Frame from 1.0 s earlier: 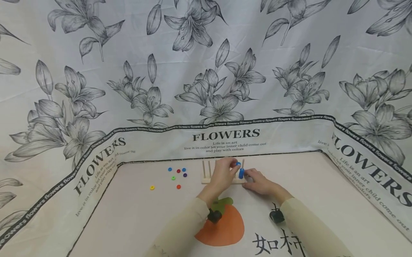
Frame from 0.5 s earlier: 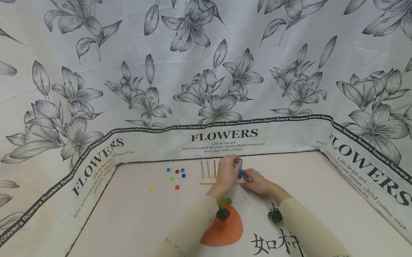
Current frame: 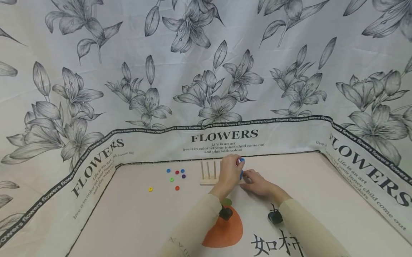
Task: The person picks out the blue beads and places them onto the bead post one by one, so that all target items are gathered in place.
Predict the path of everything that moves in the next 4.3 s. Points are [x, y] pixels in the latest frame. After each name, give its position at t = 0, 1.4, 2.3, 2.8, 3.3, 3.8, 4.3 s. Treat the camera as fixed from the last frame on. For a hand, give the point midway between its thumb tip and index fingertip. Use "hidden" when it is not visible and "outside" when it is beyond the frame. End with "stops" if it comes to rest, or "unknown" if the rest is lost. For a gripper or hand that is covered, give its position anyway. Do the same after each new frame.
blue bead: [242, 161] [242, 163] [241, 168] stops
left hand: [249, 159] [248, 164] [247, 168] [244, 172] [233, 175] [200, 167] [175, 161]

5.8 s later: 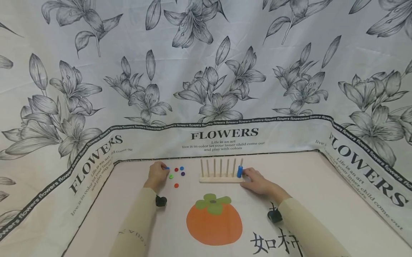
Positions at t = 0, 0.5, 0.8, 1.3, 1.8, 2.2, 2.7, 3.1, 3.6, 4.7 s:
blue bead: [167, 168] [165, 165] [168, 158] [188, 158] [210, 160] [224, 160] [235, 161] [240, 159] [242, 158] [241, 163]
left hand: [174, 170] [173, 166] [177, 159] [197, 158] [218, 160] [233, 160] [243, 161] [247, 158] [249, 157] [249, 162]

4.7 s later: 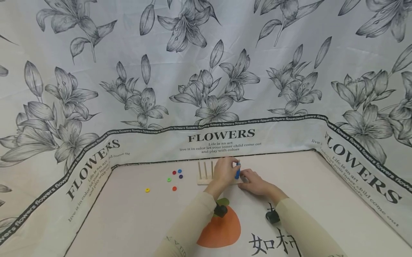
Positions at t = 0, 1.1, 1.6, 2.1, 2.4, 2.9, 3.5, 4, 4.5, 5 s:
blue bead: [180, 171] [180, 171] [180, 171] [180, 171] [180, 171] [179, 171] [178, 166] [178, 162] [181, 161] [190, 163]
left hand: [246, 163] [229, 162] [192, 158] [185, 167] [185, 168] [186, 171] [186, 168] [185, 162] [189, 163] [199, 163]

